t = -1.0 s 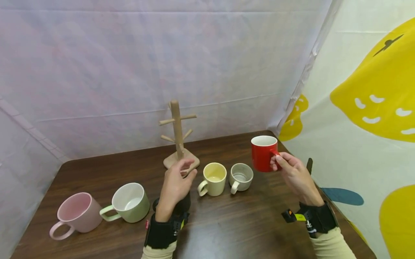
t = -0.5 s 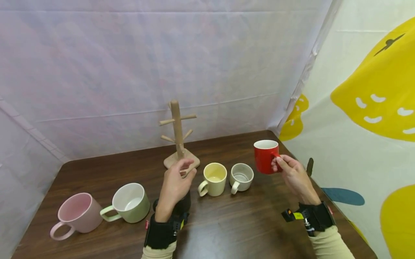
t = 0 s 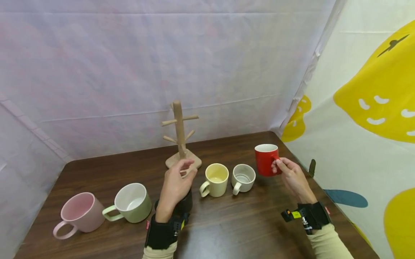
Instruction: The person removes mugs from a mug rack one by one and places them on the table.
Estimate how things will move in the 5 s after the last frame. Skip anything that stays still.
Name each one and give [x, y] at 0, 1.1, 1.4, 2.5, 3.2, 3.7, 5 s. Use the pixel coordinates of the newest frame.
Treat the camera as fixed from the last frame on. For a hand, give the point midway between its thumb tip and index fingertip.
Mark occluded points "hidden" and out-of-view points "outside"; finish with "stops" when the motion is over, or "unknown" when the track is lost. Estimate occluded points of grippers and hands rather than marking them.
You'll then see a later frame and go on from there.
red mug with white interior: [267, 160] [264, 163] [264, 164] [266, 167] [267, 168] stops
right hand: [272, 161] [268, 164] [268, 164] [270, 175] [272, 179] [273, 182] [272, 183]

